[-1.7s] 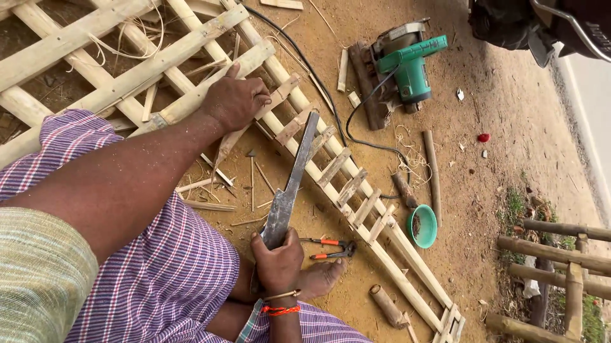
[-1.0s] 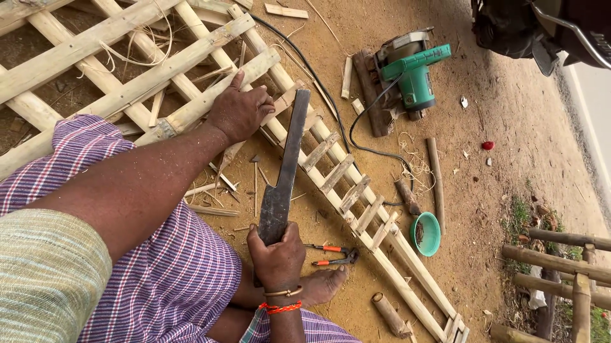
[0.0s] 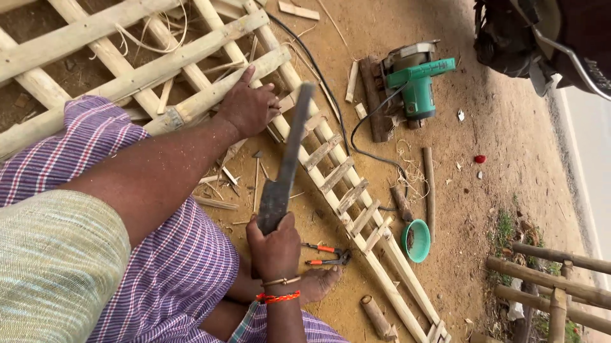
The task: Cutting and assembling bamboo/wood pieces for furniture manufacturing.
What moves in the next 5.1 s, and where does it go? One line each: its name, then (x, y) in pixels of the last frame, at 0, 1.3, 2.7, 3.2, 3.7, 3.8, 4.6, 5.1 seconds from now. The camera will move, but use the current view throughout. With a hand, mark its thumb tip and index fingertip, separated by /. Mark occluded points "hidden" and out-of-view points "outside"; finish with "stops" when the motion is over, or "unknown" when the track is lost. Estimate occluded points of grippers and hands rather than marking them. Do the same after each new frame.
steel machete: (282, 181) (292, 191) (250, 230) (250, 230) (260, 217) (261, 223) (302, 160) (292, 164)
short wooden slat: (286, 103) (291, 99) (308, 112) (297, 106) (285, 101) (285, 101) (286, 100) (279, 102)
left hand: (277, 114)/(273, 108) (265, 117)/(263, 108) (301, 95)/(297, 92) (347, 197)/(343, 190) (307, 73)/(301, 72) (306, 75)/(300, 74) (305, 83)/(298, 84) (297, 85)/(295, 82)
right hand: (256, 217)/(277, 221) (264, 228)/(282, 238) (413, 258)/(417, 260) (408, 214)/(405, 216) (231, 257)/(272, 237) (241, 264)/(262, 253) (275, 191)/(297, 194) (270, 192)/(290, 197)

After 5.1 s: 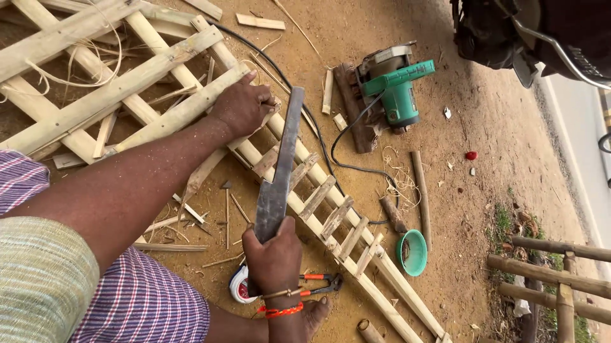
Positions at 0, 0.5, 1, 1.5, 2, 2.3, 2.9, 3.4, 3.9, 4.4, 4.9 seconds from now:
steel machete: (277, 186) (288, 203) (275, 215) (273, 214) (279, 194) (268, 184) (289, 185) (285, 183) (283, 199) (280, 200) (321, 201)
short wooden slat: (256, 124) (269, 114) (267, 109) (269, 109) (253, 125) (252, 124) (248, 133) (249, 126) (258, 112) (261, 112) (254, 126)
left hand: (274, 104)/(272, 101) (256, 126)/(250, 119) (252, 123)/(249, 115) (264, 120)/(248, 102) (261, 121)/(225, 54) (258, 121)/(225, 53) (255, 119)/(220, 53) (256, 122)/(222, 56) (257, 127)/(221, 50) (258, 126)/(224, 49) (234, 98)/(230, 64)
right hand: (252, 223)/(274, 225) (254, 246)/(275, 251) (248, 259)/(266, 262) (247, 255)/(266, 259) (247, 233)/(269, 236) (242, 223)/(264, 227) (257, 221)/(278, 218) (254, 222)/(276, 222) (254, 242)/(272, 243) (252, 241)/(269, 243) (270, 233)/(297, 230)

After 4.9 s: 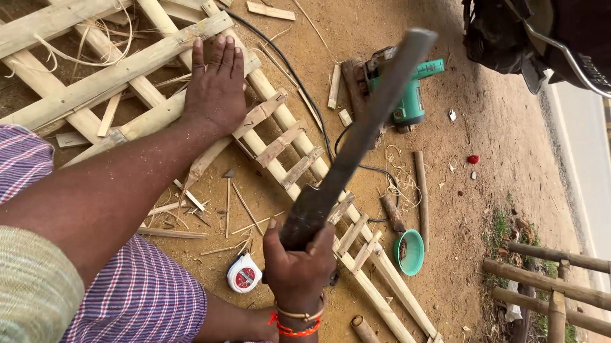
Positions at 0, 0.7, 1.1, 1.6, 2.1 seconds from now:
steel machete: (327, 191) (292, 212) (252, 274) outside outside
short wooden slat: (260, 112) (260, 112) (260, 112) (260, 112) (291, 103)
left hand: (240, 79)/(237, 42) (241, 83)/(234, 45) (237, 97)/(225, 65) unknown
right hand: (273, 221)/(301, 220) (251, 254)/(272, 257) (235, 310)/(262, 304) outside outside

